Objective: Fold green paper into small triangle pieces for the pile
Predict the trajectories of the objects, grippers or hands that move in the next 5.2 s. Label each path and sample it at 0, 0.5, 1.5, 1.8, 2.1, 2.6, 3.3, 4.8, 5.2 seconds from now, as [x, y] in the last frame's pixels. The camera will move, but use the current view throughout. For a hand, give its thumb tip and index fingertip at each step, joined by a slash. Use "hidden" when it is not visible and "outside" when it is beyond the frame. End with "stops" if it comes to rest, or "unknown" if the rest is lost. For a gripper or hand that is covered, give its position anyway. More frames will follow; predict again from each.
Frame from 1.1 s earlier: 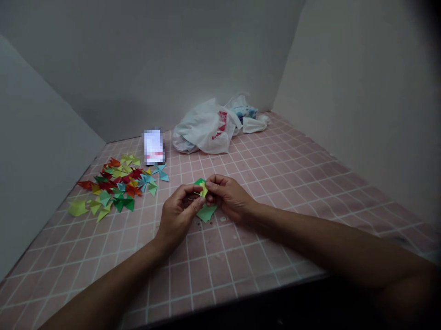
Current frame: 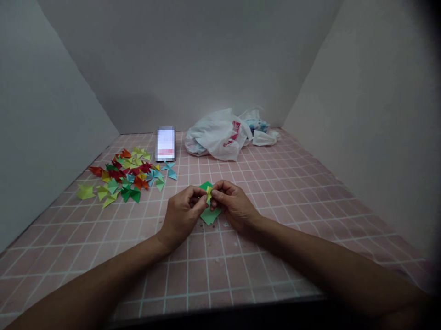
small yellow-green folded paper: [209, 194] [210, 194] [210, 195] [208, 196] [209, 192] [210, 195] [210, 204] [205, 200] [208, 190]
left hand: [207, 197]/[207, 197] [211, 195]/[209, 197] [209, 197]/[206, 199] [208, 197]/[206, 198] [208, 194]/[204, 197] [210, 197]/[208, 193] [210, 202]/[205, 208] [207, 191]/[202, 204] [211, 195]/[206, 200]
right hand: [209, 191]/[214, 193] [211, 191]/[215, 193] [209, 194]/[213, 197] [208, 194]/[213, 198] [210, 192]/[213, 198] [210, 194]/[216, 199] [208, 200]/[213, 203] [206, 200]/[214, 210] [210, 193]/[215, 200]

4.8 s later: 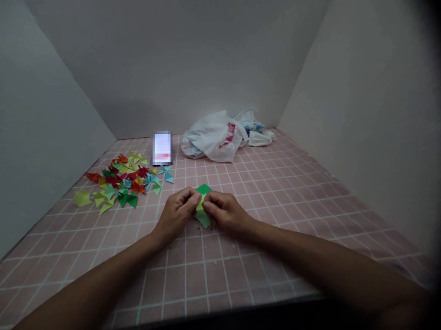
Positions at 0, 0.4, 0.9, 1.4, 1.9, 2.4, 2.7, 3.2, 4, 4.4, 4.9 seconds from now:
small yellow-green folded paper: [201, 203] [203, 193] [205, 196] [205, 200] [206, 202] [206, 203] [205, 204] [206, 203] [204, 196] [207, 193] [203, 196]
left hand: [202, 194]/[198, 207] [207, 198]/[202, 203] [204, 195]/[201, 203] [208, 198]/[201, 205] [209, 200]/[204, 207] [209, 200]/[203, 208] [209, 201]/[203, 209] [209, 200]/[201, 210] [210, 202]/[199, 208] [205, 195]/[205, 207] [208, 200]/[196, 212]
right hand: [202, 203]/[210, 213] [205, 195]/[210, 202] [206, 196]/[209, 200] [205, 202]/[206, 197] [206, 200]/[206, 199] [207, 201]/[208, 201] [208, 192]/[211, 201] [204, 195]/[214, 205] [207, 191]/[211, 200] [207, 190]/[214, 198] [205, 194]/[210, 202]

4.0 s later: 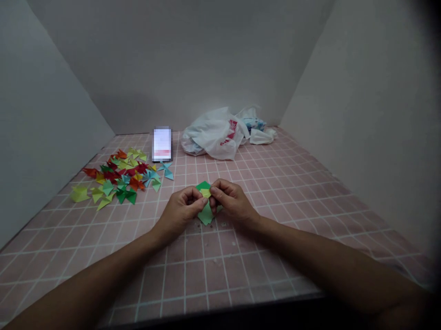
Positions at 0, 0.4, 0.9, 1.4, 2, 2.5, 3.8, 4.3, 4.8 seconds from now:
small yellow-green folded paper: [205, 193] [208, 190] [204, 193] [205, 195] [207, 197] [202, 192] [209, 181] [188, 181] [187, 189]
left hand: [211, 199]/[200, 205] [207, 192]/[206, 205] [209, 197]/[197, 209] [205, 194]/[196, 209] [206, 194]/[202, 208] [206, 193]/[198, 199] [216, 188]/[211, 187] [190, 179]/[186, 183] [188, 180]/[185, 186]
right hand: [208, 188]/[212, 197] [209, 187]/[215, 195] [206, 191]/[211, 200] [205, 194]/[212, 204] [208, 191]/[215, 201] [202, 198]/[207, 200] [209, 183]/[212, 189] [190, 181]/[195, 188] [189, 185]/[194, 191]

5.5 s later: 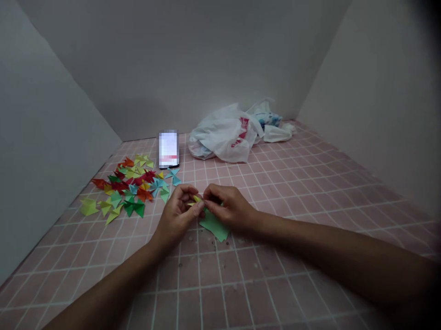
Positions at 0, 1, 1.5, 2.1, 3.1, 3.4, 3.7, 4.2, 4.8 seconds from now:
small yellow-green folded paper: [197, 200] [201, 197] [201, 197] [202, 200] [204, 208] [202, 208] [201, 208] [204, 200] [202, 201]
left hand: [205, 202]/[196, 194] [203, 202]/[199, 203] [202, 200]/[200, 203] [204, 202]/[198, 198] [206, 205]/[200, 203] [201, 200]/[200, 201] [204, 200]/[200, 205] [203, 201]/[201, 203] [200, 204]/[199, 200]

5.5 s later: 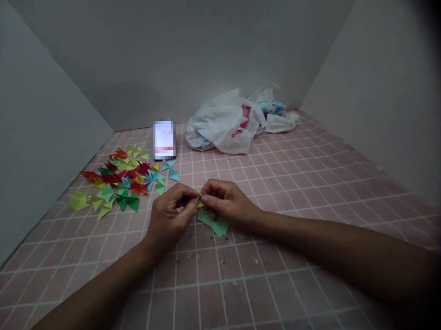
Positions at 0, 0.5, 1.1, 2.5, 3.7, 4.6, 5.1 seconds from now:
small yellow-green folded paper: [201, 202] [201, 202] [200, 201] [202, 202] [199, 194] stops

